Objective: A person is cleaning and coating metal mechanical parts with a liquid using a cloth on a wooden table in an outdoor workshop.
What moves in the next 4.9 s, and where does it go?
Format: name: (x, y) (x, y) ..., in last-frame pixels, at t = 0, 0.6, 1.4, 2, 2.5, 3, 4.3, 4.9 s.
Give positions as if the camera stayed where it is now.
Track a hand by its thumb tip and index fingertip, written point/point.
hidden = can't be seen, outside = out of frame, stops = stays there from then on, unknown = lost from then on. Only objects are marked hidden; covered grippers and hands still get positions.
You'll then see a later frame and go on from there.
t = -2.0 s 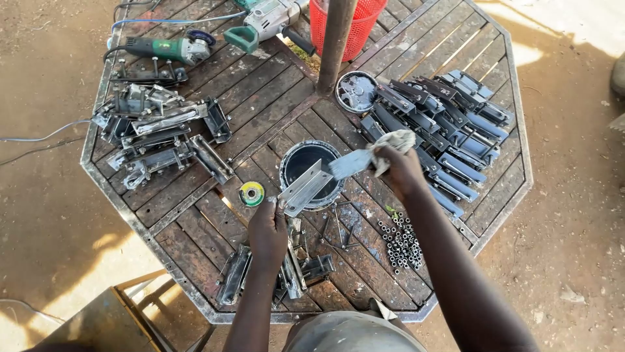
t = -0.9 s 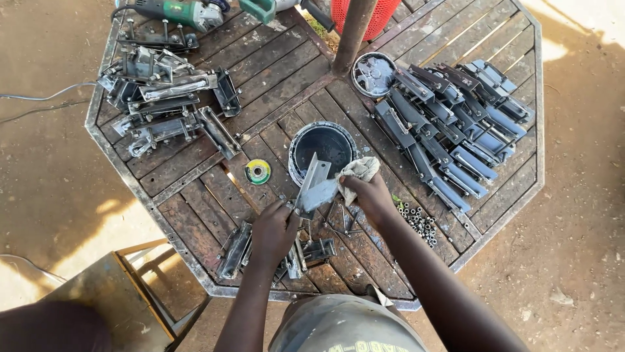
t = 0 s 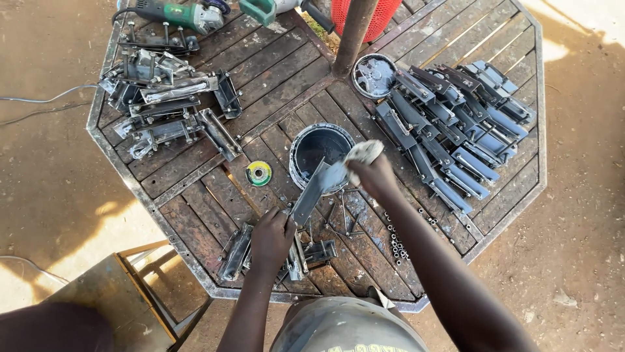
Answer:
paintbrush with rag-wrapped handle: (350, 164) (359, 159) (343, 197) (335, 183) (325, 195) (336, 182) (323, 191) (371, 171)
left hand: (290, 218)/(286, 226) (286, 209)/(282, 227) (277, 205)/(280, 221) (281, 212)/(282, 221) (283, 217)/(285, 219) (276, 215)/(282, 212) (282, 214)/(282, 231) (281, 217)/(278, 211)
right hand: (345, 168)/(351, 163) (356, 166)/(365, 159) (344, 202)/(347, 190) (331, 186)/(333, 179) (321, 200)/(323, 191) (327, 187)/(337, 180) (325, 198)/(321, 189) (366, 170)/(374, 167)

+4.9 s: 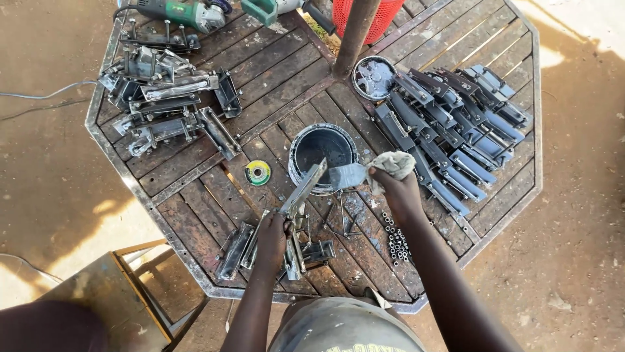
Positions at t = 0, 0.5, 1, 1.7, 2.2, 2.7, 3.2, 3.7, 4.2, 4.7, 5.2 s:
paintbrush with rag-wrapped handle: (372, 171) (359, 184) (351, 205) (351, 213) (356, 220) (379, 180) (336, 145) (336, 141) (368, 145) (372, 136) (377, 139)
metal angle bracket with holes: (304, 189) (320, 192) (317, 193) (318, 203) (322, 218) (311, 223) (299, 218) stops
metal angle bracket with holes: hidden hidden hidden hidden hidden hidden (251, 255) (271, 209) (272, 186) (314, 163) (309, 159)
left hand: (281, 216)/(278, 210) (309, 221)/(301, 229) (307, 222)/(307, 225) (310, 220)/(317, 226) (326, 229)/(318, 229) (315, 227)/(311, 224) (230, 253)/(231, 243) (243, 224)/(244, 227) (235, 204)/(240, 202) (282, 175)/(284, 171) (278, 170)/(280, 165)
right hand: (367, 171)/(375, 167) (357, 189)/(363, 177) (351, 217)/(347, 199) (346, 213)/(339, 206) (358, 219)/(359, 220) (369, 192)/(372, 186) (335, 156)/(343, 156) (333, 148)/(337, 140) (368, 141)/(369, 146) (375, 127)/(380, 127) (378, 134)/(382, 133)

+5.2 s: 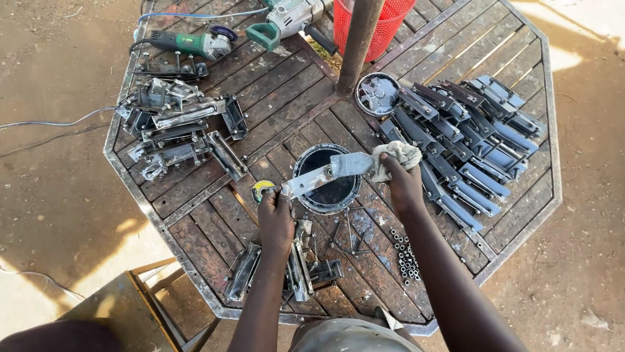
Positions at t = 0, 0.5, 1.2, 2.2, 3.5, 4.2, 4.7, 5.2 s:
paintbrush with rag-wrapped handle: (375, 162) (382, 159) (398, 163) (403, 173) (421, 184) (413, 194) (388, 189) (380, 196)
metal angle bracket with holes: (311, 181) (315, 178) (317, 182) (321, 184) (327, 187) (316, 203) (322, 206) (308, 213)
left hand: (280, 193)/(283, 188) (277, 195)/(282, 190) (279, 197)/(281, 194) (287, 199)/(290, 194) (291, 201)/(293, 196) (286, 211)/(289, 208) (290, 209)/(294, 201) (281, 229)/(283, 226)
right hand: (376, 158)/(380, 156) (382, 156)/(389, 155) (402, 159)/(404, 157) (405, 168)/(406, 168) (420, 184)/(423, 183) (418, 189)/(420, 189) (389, 181)/(391, 182) (382, 186)/(383, 189)

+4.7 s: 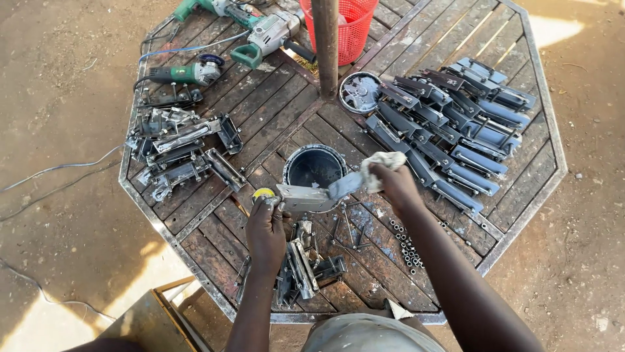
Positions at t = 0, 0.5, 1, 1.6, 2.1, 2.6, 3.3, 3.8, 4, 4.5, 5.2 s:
paintbrush with rag-wrapped handle: (366, 175) (359, 183) (346, 172) (330, 174) (309, 163) (335, 149) (330, 179) (343, 170) (344, 177) (359, 172) (365, 172)
metal angle bracket with holes: (306, 198) (295, 208) (294, 211) (297, 207) (299, 209) (300, 204) stops
left hand: (275, 204)/(280, 198) (271, 225)/(274, 223) (274, 234)/(272, 237) (273, 231)/(271, 235) (279, 235)/(277, 234) (279, 230)/(277, 224) (277, 227)/(278, 218) (273, 228)/(275, 219) (272, 227)/(273, 219) (273, 226)/(276, 220) (274, 229)/(276, 223)
right hand: (365, 167)/(369, 168) (358, 173)/(362, 175) (345, 170)/(352, 172) (326, 172)/(335, 175) (309, 172)/(322, 170) (331, 148)/(339, 149) (333, 172)/(336, 167) (343, 163)/(348, 161) (343, 173)/(349, 173) (360, 171)/(363, 173) (360, 170)/(365, 173)

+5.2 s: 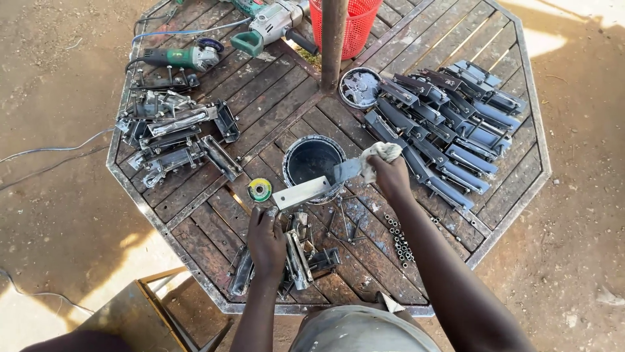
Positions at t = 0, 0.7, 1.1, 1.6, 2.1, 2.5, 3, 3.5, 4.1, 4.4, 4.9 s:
paintbrush with rag-wrapped handle: (365, 163) (371, 160) (350, 172) (342, 181) (373, 175) (414, 169) (377, 184) (428, 185) (419, 200) (384, 233) (403, 175)
metal angle bracket with holes: (301, 193) (300, 191) (302, 190) (305, 190) (309, 190) (312, 194) (335, 203) (317, 199) (313, 212) (324, 213) (337, 216)
left hand: (272, 216)/(275, 211) (273, 209)/(277, 206) (272, 205)/(275, 198) (282, 201)/(282, 196) (283, 206)/(280, 200) (274, 210)/(271, 205) (302, 213)/(303, 206) (287, 228)/(292, 231) (303, 249)/(307, 251) (314, 250)/(316, 253) (324, 253)/(327, 259)
right hand: (361, 161)/(365, 165) (372, 156)/(375, 158) (352, 166)/(353, 164) (343, 180)/(348, 176) (378, 179)/(381, 171) (419, 170)/(420, 167) (383, 173)/(384, 167) (436, 180)/(436, 177) (422, 209)/(420, 198) (393, 243)/(387, 230) (406, 187)/(403, 172)

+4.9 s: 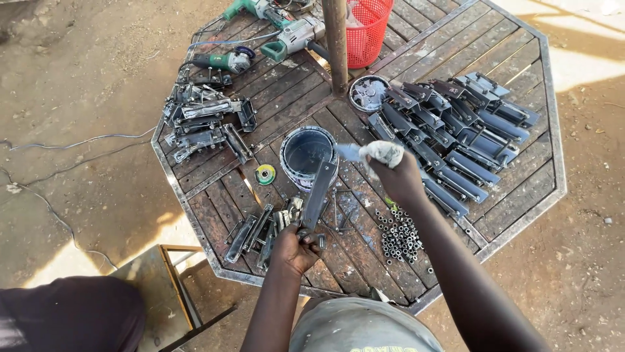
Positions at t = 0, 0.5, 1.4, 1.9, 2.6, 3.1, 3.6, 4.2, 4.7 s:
paintbrush with rag-wrapped handle: (368, 154) (392, 136) (396, 142) (413, 144) (416, 220) (410, 235) (399, 227) (390, 228) (390, 228)
metal angle bracket with holes: (317, 195) (328, 185) (336, 180) (336, 184) (312, 198) (290, 211) (293, 216) (281, 213) (306, 203)
thin long metal bolt: (347, 218) (347, 218) (347, 218) (347, 218) (347, 218) (347, 218) (347, 218) (334, 215) (360, 198)
left hand: (302, 226)/(302, 230) (313, 219)/(311, 221) (326, 212)/(324, 216) (322, 216)/(321, 220) (302, 230)/(302, 232) (274, 237)/(276, 236) (271, 243)/(275, 243) (258, 236)/(267, 241) (281, 214)/(285, 217)
right hand: (369, 164)/(370, 152) (389, 142)/(387, 135) (390, 146)/(394, 140) (407, 147)/(411, 138) (438, 211)/(425, 214) (422, 237)/(422, 240) (409, 227)/(413, 222) (331, 229)/(332, 223) (383, 201)/(375, 203)

